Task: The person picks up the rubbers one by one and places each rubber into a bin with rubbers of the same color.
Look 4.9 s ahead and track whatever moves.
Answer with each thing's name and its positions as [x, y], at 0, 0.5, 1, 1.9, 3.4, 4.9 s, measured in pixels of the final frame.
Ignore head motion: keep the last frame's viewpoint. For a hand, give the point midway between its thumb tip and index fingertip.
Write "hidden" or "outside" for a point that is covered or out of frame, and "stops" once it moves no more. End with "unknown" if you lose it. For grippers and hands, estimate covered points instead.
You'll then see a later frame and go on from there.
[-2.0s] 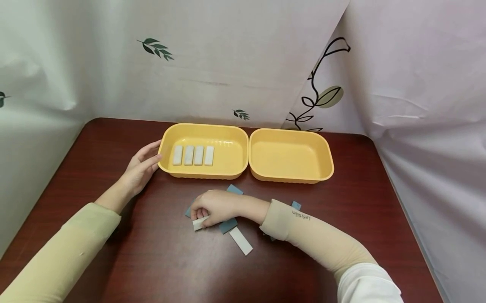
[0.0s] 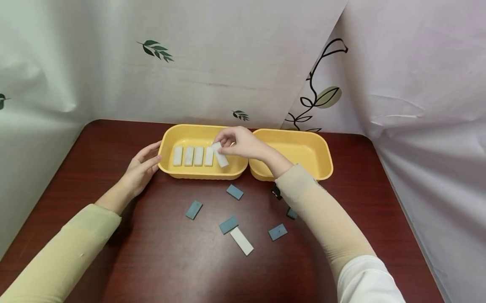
right hand: [212, 148] [214, 144] [214, 145] [213, 148] [215, 148] [214, 158]

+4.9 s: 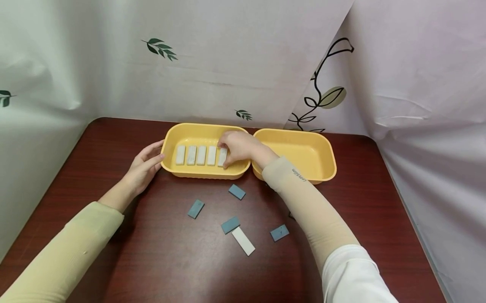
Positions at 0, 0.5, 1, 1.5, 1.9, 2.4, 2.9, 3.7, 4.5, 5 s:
right hand: [217, 158] [216, 158] [216, 158] [215, 157] [211, 149] [209, 155] [215, 184] [232, 229] [235, 247] [235, 246]

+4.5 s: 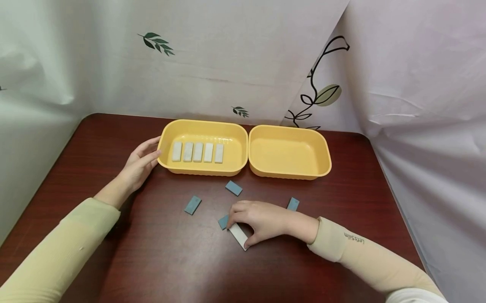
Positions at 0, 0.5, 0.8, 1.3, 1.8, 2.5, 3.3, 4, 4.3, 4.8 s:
white rectangular rubber: [240, 237] [240, 237] [241, 237] [241, 238] [246, 241] [248, 224] [238, 176] [233, 151] stops
right hand: [231, 242] [232, 242] [232, 243] [232, 245] [234, 242] [238, 224] [232, 169] [227, 142] stops

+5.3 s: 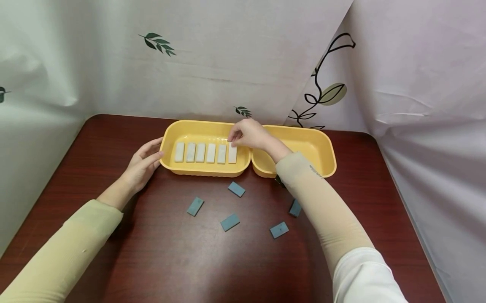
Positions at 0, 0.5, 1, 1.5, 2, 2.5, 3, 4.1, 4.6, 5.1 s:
right hand: [226, 143] [225, 144] [225, 143] [225, 144] [226, 143] [226, 147] [226, 147] [236, 136] [276, 123] [319, 131]

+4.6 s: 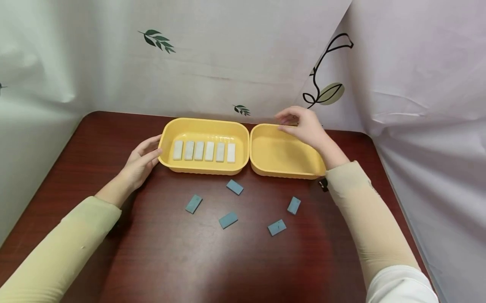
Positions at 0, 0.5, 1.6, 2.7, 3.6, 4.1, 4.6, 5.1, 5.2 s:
left hand: [156, 142] [156, 142] [155, 143] [150, 157] [173, 196] [186, 202] [192, 205] stops
right hand: [275, 121] [317, 130] [322, 152] stops

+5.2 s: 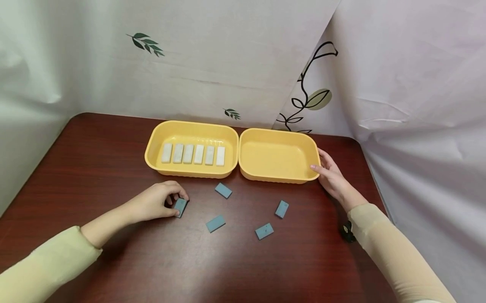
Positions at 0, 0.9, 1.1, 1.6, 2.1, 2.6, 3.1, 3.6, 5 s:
blue-grey rectangular rubber: [180, 207] [185, 208] [194, 202] [214, 184] [229, 161] [244, 150] [250, 153] [253, 158] [252, 157]
left hand: [178, 210] [184, 208] [193, 203] [213, 181] [229, 158] [243, 147] [251, 148] stops

